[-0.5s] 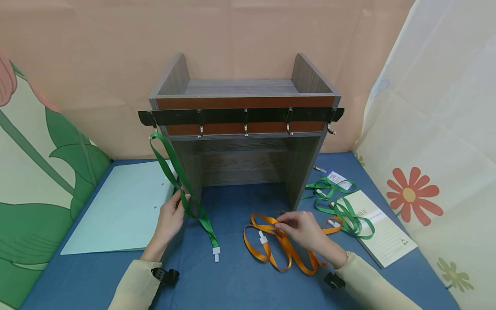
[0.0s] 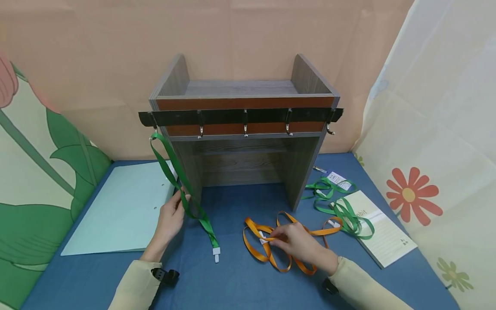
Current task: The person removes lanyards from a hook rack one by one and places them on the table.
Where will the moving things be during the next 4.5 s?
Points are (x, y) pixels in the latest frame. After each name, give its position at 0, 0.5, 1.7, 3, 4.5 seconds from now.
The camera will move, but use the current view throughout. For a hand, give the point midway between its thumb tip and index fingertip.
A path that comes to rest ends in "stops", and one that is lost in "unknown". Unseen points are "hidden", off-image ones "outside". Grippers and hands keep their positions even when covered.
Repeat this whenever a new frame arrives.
green lanyard: (184, 191) (184, 191) (184, 191) (184, 190) (204, 166)
right hand: (266, 241) (264, 231) (209, 165) (168, 155) (190, 107)

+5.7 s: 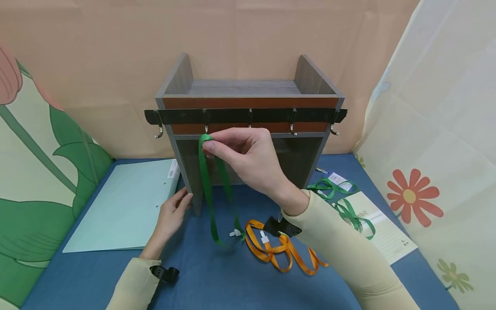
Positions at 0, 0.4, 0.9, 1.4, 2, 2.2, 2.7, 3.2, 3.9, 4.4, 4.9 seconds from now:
green lanyard: (218, 191) (215, 206) (222, 220) (221, 231) (225, 239) (223, 243) (223, 245) stops
right hand: (205, 144) (206, 158) (215, 180) (202, 194) (202, 206) (200, 215) (211, 224) (215, 241) (220, 252) (219, 249) (227, 242)

